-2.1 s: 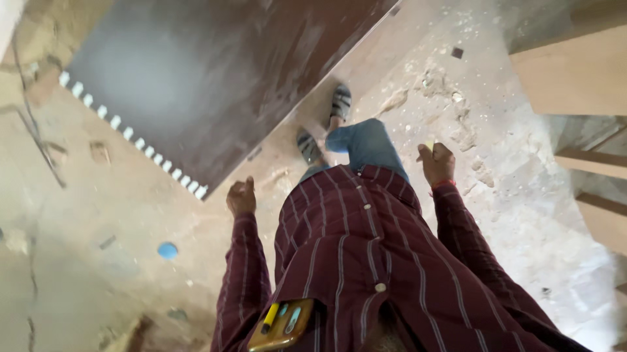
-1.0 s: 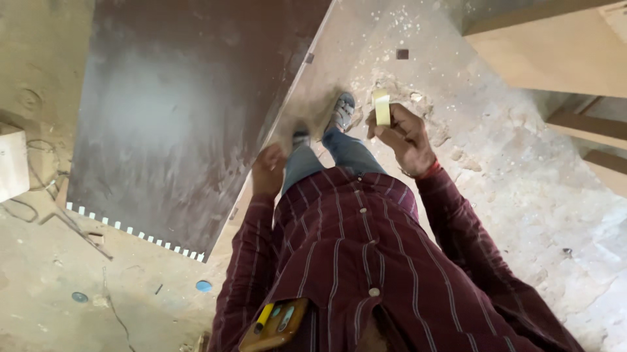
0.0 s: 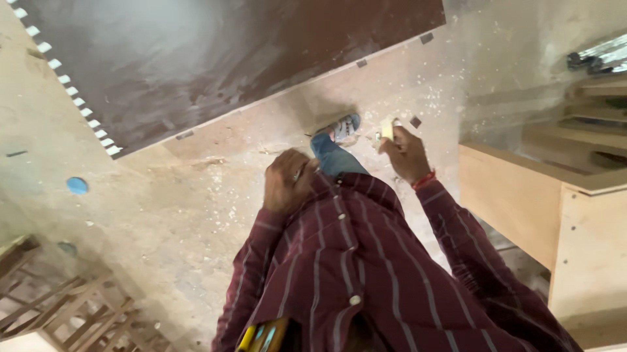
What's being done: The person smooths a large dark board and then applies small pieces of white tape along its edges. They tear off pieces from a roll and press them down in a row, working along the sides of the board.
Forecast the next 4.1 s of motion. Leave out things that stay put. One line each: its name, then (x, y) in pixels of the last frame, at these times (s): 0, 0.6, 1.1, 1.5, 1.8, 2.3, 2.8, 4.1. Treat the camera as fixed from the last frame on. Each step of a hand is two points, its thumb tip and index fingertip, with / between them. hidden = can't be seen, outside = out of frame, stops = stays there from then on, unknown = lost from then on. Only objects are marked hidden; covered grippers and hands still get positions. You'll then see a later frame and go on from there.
roll of masking tape: (387, 130) (328, 189) (183, 197) (153, 155) (212, 184) (270, 240) (234, 191) (188, 139)
left hand: (314, 161)/(307, 169) (243, 228)/(241, 230) (180, 237)/(184, 237) (164, 280)/(148, 275) (167, 276)/(169, 274) (179, 293)/(180, 295) (150, 229)/(151, 227) (127, 157)/(121, 153)
right hand: (383, 138)/(383, 140) (325, 202)/(326, 197) (195, 178)/(185, 190) (161, 168)/(155, 156) (216, 201)/(208, 182) (260, 255)/(274, 228) (229, 197)/(235, 183) (185, 146)/(186, 139)

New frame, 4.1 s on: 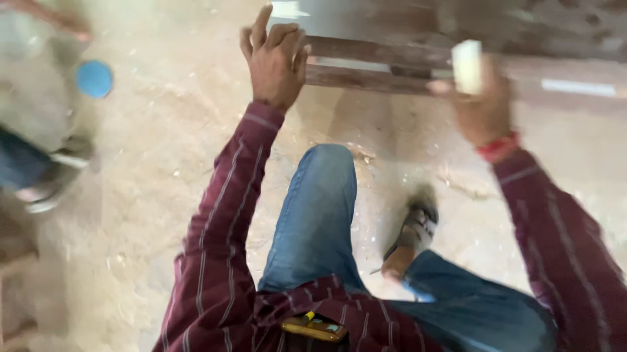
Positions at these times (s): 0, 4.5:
roll of masking tape: (467, 66) (311, 104)
right hand: (434, 81)/(464, 64) (307, 107)/(299, 104)

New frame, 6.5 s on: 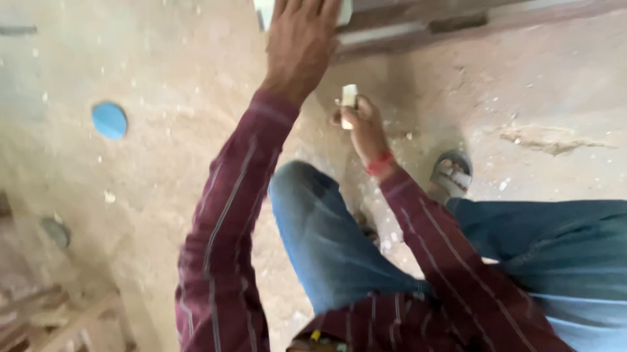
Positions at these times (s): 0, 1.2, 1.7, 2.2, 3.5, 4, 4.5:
roll of masking tape: (349, 106) (375, 53) (372, 68) (400, 75) (396, 51) (397, 61) (410, 89)
right hand: (340, 104)/(337, 107) (386, 33)/(367, 56) (378, 37)/(374, 62) (398, 80)/(389, 78) (411, 21)/(395, 49) (409, 37)/(394, 55) (406, 85)/(396, 89)

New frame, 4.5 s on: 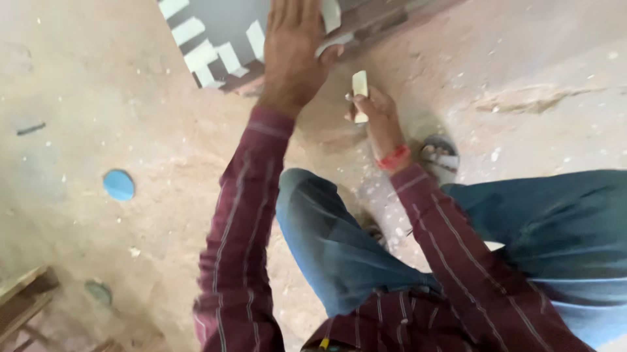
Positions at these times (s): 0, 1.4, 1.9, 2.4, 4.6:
roll of masking tape: (360, 96) (369, 44) (369, 64) (384, 79) (380, 83)
right hand: (354, 93)/(347, 99) (369, 29)/(361, 56) (371, 34)/(364, 43) (385, 78)/(375, 78) (385, 68)/(379, 81)

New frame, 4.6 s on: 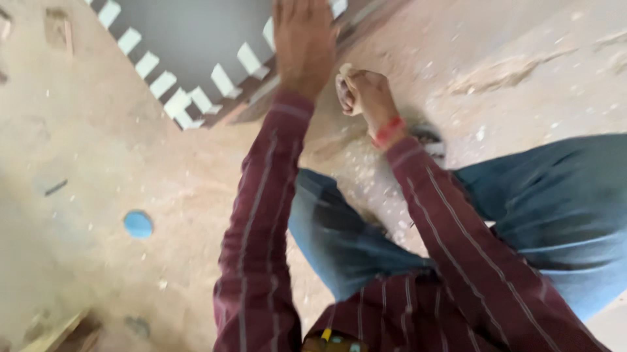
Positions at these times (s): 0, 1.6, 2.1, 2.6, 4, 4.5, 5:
roll of masking tape: (347, 89) (377, 2) (378, 19) (380, 35) outside (402, 2) (374, 82)
right hand: (348, 75)/(345, 87) outside/(380, 19) outside/(373, 29) (381, 4)/(374, 19) outside/(410, 1) outside/(403, 8) (374, 45)/(368, 57)

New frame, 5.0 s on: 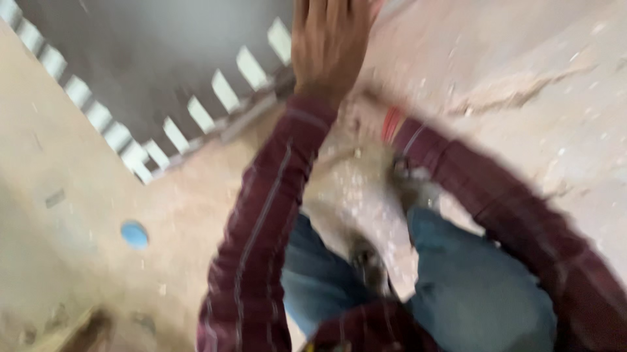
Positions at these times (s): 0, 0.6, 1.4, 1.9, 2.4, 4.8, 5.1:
roll of masking tape: (355, 110) (419, 50) outside (409, 4) (351, 128) hidden outside
right hand: (354, 69)/(348, 83) (420, 64)/(409, 75) outside/(414, 11) outside/(396, 7) (342, 100)/(352, 118) unknown

